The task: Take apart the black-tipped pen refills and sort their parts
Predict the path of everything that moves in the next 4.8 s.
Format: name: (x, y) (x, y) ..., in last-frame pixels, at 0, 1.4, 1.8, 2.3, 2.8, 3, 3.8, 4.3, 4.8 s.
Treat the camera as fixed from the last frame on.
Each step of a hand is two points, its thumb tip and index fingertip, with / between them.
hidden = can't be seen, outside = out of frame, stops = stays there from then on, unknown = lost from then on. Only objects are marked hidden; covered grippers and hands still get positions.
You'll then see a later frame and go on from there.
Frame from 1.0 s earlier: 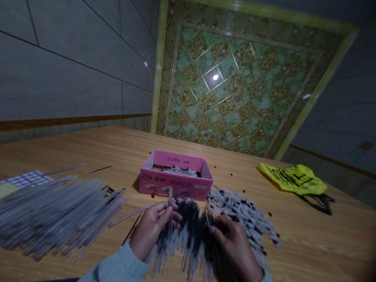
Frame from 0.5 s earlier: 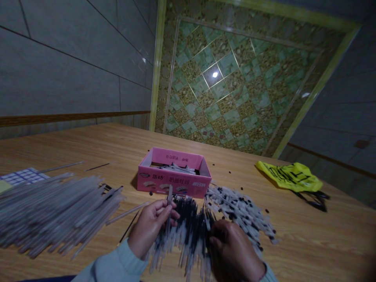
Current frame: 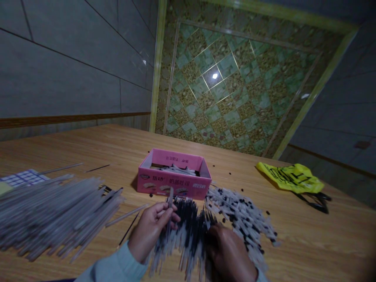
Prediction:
translucent pen barrel: (170, 207) (188, 234) stops
left hand: (175, 208)/(176, 211) (182, 240)/(185, 251) stops
right hand: (215, 246)/(210, 243) (205, 230)/(207, 227) (208, 223)/(214, 227) (206, 229)/(206, 222) (205, 229)/(204, 227) (205, 231)/(203, 229) (205, 227)/(205, 242) (201, 232)/(203, 233) (205, 227)/(208, 245)

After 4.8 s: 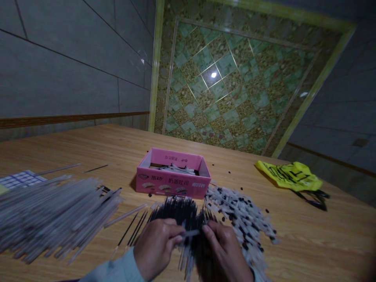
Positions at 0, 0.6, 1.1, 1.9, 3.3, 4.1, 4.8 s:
translucent pen barrel: (188, 233) (187, 233) (188, 234) (185, 232) (166, 202) (170, 212) (172, 215)
left hand: (180, 238)/(185, 248) (180, 237)/(184, 247) (180, 239)/(185, 246) (177, 234)/(184, 240) (172, 207)/(171, 208) (173, 207)/(167, 207) (176, 209)/(171, 211)
right hand: (204, 226)/(208, 244) (204, 230)/(202, 232) (203, 231)/(206, 241) (231, 281)/outside (206, 245)/(200, 237) (199, 231)/(202, 227) (197, 232)/(200, 231)

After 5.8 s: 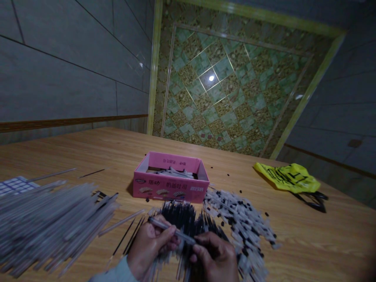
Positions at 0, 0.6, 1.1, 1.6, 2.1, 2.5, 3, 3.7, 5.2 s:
translucent pen barrel: (172, 230) (174, 216) hidden hidden hidden hidden hidden hidden hidden
translucent pen barrel: (120, 222) (120, 222) (129, 219) (136, 215) (153, 207) (161, 218) stops
translucent pen cap: (189, 240) (189, 227) hidden hidden hidden hidden hidden hidden hidden
left hand: (180, 225)/(170, 230) (172, 213)/(170, 218) (135, 212)/(139, 209) (127, 219)/(132, 219) (157, 202)/(155, 200) (162, 214)/(160, 212) stops
right hand: (194, 242)/(194, 249) (193, 228)/(197, 231) (194, 173)/(194, 169) (204, 212)/(201, 208) (208, 235)/(200, 238) (197, 247)/(192, 247) (196, 253)/(192, 256) (194, 263)/(196, 267) (217, 234)/(219, 230)

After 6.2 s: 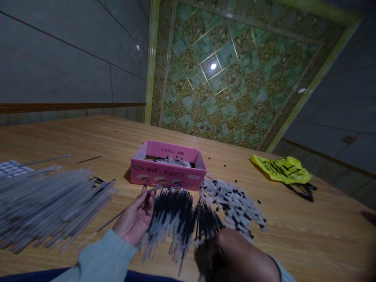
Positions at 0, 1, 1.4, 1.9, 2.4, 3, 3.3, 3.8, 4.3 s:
translucent pen barrel: (154, 189) (167, 205) (169, 208) (167, 207) (167, 208) stops
left hand: (146, 195)/(147, 190) (169, 202)/(164, 201) (171, 204)/(166, 205) (171, 204)/(166, 203) (169, 205)/(166, 204) (172, 206)/(163, 205) (173, 206)/(164, 207) (177, 209)/(168, 211) (174, 206)/(166, 207)
right hand: (219, 275)/outside (191, 226)/(198, 223) (191, 225)/(190, 217) (194, 219)/(194, 214) (190, 223)/(192, 218) (192, 224)/(189, 223) (191, 223)/(191, 223) (191, 220)/(196, 232) (190, 221)/(191, 222)

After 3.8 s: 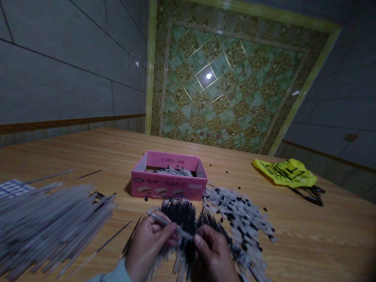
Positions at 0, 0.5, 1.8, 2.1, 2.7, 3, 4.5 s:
translucent pen barrel: (172, 226) (171, 223) (170, 224) (171, 223) (171, 223) (165, 224) (184, 233)
left hand: (179, 223)/(170, 226) (175, 219)/(168, 222) (176, 219)/(169, 220) (175, 219)/(169, 220) (173, 217)/(172, 218) (169, 214)/(172, 213) (184, 237)/(190, 232)
right hand: (194, 234)/(200, 248) (193, 236)/(194, 237) (193, 237)/(194, 246) (193, 233)/(195, 249) (193, 231)/(194, 251) (235, 225)/(236, 227) (211, 217)/(205, 213)

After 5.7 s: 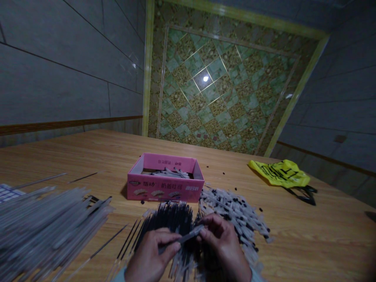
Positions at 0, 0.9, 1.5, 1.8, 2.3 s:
left hand: (181, 242)/(188, 241) (183, 242)/(185, 252) (176, 236)/(181, 246) (178, 236)/(175, 259) (179, 239)/(178, 260)
right hand: (200, 229)/(202, 226) (200, 227)/(203, 225) (199, 226)/(198, 229) (197, 230)/(196, 231) (197, 232)/(195, 237)

